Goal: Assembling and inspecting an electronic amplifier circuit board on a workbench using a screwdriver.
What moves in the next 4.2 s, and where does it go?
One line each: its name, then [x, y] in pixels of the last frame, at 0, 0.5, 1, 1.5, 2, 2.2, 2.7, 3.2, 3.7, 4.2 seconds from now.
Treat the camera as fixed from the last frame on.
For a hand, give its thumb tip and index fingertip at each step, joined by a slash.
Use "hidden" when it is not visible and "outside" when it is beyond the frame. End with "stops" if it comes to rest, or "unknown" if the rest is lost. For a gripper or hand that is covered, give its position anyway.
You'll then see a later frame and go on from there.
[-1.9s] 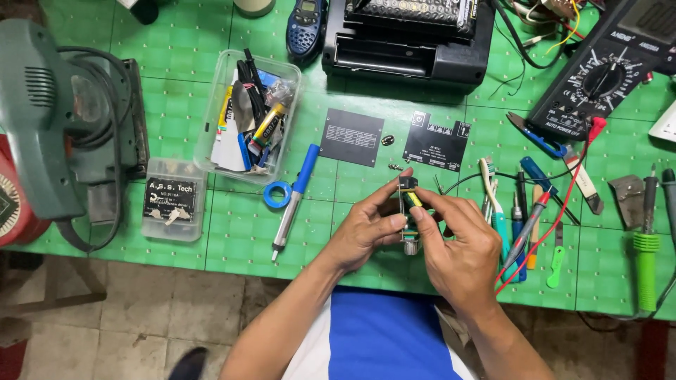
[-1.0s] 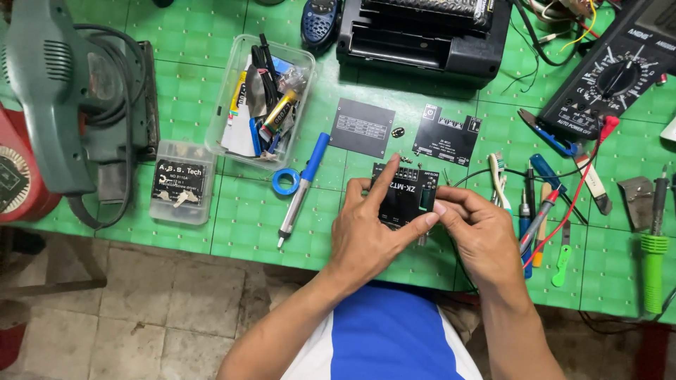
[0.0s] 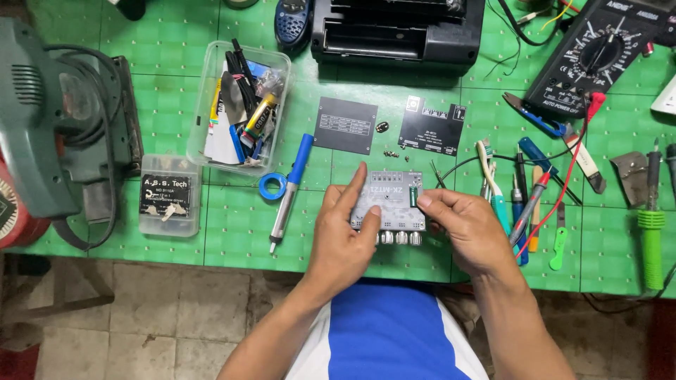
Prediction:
left hand: [375, 213]/[362, 165] [362, 208]/[344, 163] [362, 202]/[346, 163] [382, 212]/[365, 172] [381, 205]/[366, 189] [383, 206]/[368, 192] [385, 201]/[375, 191] [385, 200]/[375, 194] stops
right hand: [421, 198]/[411, 197] [420, 200]/[407, 202] [419, 198]/[402, 202] [427, 199]/[419, 188] [416, 210]/[414, 188] [412, 213]/[414, 190] [415, 206]/[417, 192] stops

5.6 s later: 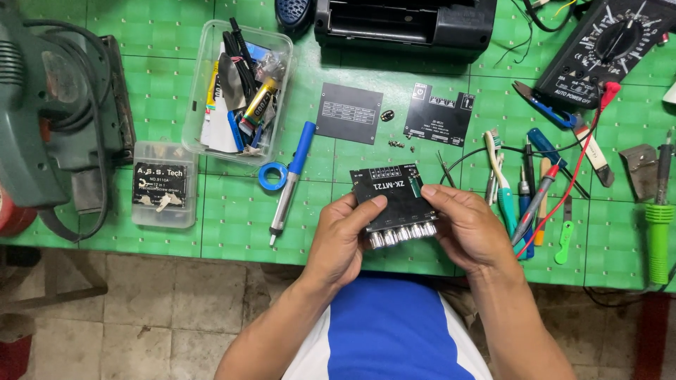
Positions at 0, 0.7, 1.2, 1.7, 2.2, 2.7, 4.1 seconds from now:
black amplifier circuit board with silver knobs: [392, 202] [400, 230] [398, 226] stops
left hand: [388, 195]/[387, 195] [402, 212]/[402, 200] [399, 203]/[398, 197] [398, 204]/[395, 196] [400, 205]/[395, 194] [399, 205]/[393, 193] [394, 202]/[391, 193]
right hand: [423, 187]/[407, 189] [412, 202]/[407, 206] [414, 205]/[412, 201] [411, 204]/[409, 198] [411, 202]/[406, 193] [409, 201]/[405, 193] [404, 200]/[403, 199]

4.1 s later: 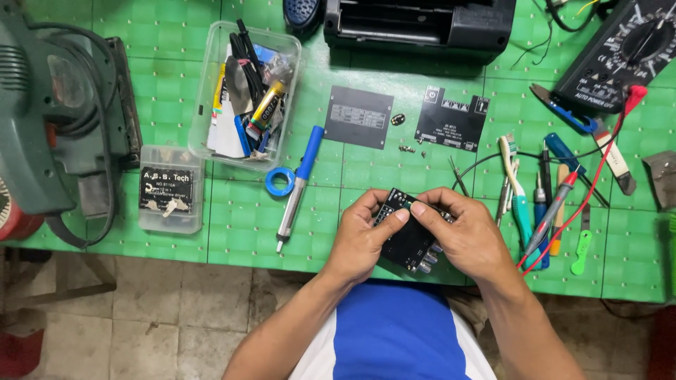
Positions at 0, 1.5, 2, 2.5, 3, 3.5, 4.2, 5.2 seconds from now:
left hand: [404, 211]/[401, 201] [403, 208]/[400, 200] [403, 209]/[399, 199] [404, 206]/[402, 202] [405, 208]/[402, 203] [403, 210]/[400, 200] [400, 208]/[394, 197] [403, 207]/[395, 185]
right hand: [414, 210]/[413, 208] [414, 209]/[410, 213] [413, 210]/[411, 208] [418, 202]/[411, 208] [421, 203]/[411, 209] [424, 208]/[412, 208] [438, 197]/[418, 205] [426, 201]/[411, 203]

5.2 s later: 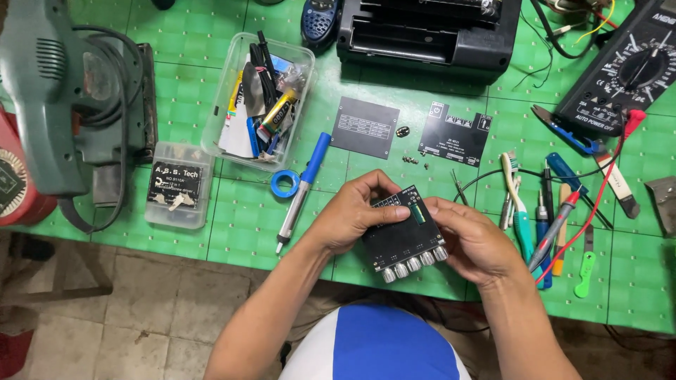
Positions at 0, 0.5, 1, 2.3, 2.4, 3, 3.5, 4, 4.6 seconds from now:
black amplifier circuit board with silver knobs: [401, 232] [411, 223] [413, 218] [416, 236] [417, 236] [422, 232] stops
left hand: [407, 212]/[400, 192] [423, 225]/[416, 192] [425, 218]/[422, 192] [413, 210]/[418, 202] [413, 209]/[419, 200] [410, 210]/[414, 199] [415, 214]/[416, 202] [417, 213]/[416, 204] [416, 213]/[411, 207]
right hand: [430, 210]/[415, 212] [446, 216]/[431, 207] [449, 214]/[432, 206] [439, 200]/[427, 203] [438, 200]/[426, 202] [432, 213]/[429, 200] [430, 215]/[432, 200] [425, 211]/[430, 201] [423, 209]/[430, 201]

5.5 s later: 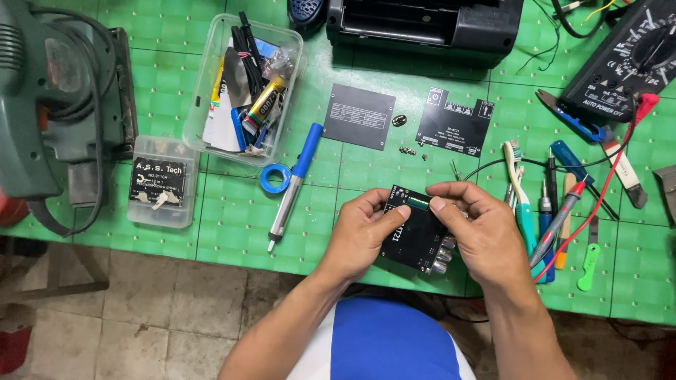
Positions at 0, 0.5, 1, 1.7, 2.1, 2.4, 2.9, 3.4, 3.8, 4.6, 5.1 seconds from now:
black amplifier circuit board with silver knobs: [416, 230] [412, 231] [412, 233] [409, 233] [407, 234] [413, 231] [408, 248] [400, 253] [403, 250] [406, 227] [393, 227]
left hand: [411, 209]/[410, 201] [410, 209]/[409, 203] [414, 209]/[412, 205] [409, 215]/[405, 201] [404, 215]/[404, 202] [399, 223]/[399, 204] [386, 255]/[402, 246] [378, 256]/[393, 246] [381, 258]/[394, 246] [390, 232]/[389, 212] [385, 215]/[380, 200]
right hand: [438, 202]/[436, 190] [435, 206]/[433, 192] [433, 209]/[429, 196] [429, 208]/[428, 192] [430, 209]/[425, 191] [466, 224]/[461, 201] [427, 269]/[431, 235] [422, 259]/[415, 244] [422, 260]/[416, 241] [429, 242]/[434, 206] [518, 228]/[544, 218]

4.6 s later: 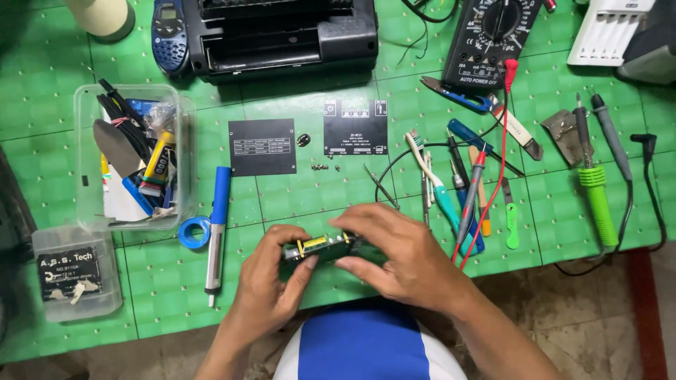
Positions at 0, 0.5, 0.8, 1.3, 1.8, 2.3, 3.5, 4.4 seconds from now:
black amplifier circuit board with silver knobs: [320, 249] [320, 246] [319, 244] [320, 258] [312, 275] [303, 295] [323, 273] [331, 268]
teal and white toothbrush: [438, 187] [438, 186] [444, 172] [417, 171] [401, 195] [397, 217] [404, 179] [404, 179]
left hand: [309, 258]/[304, 238] [308, 237]/[302, 223] [305, 233]/[300, 217] [306, 248]/[304, 233] [295, 269]/[294, 243] [287, 284]/[289, 263] [309, 262]/[308, 244] [318, 257]/[316, 240]
right hand: [342, 259]/[338, 222] [438, 210]/[456, 195] [444, 197]/[454, 184] [408, 195]/[414, 168] [392, 212]/[386, 204] [381, 249]/[375, 220] [523, 179]/[518, 173] [479, 205]/[491, 207]

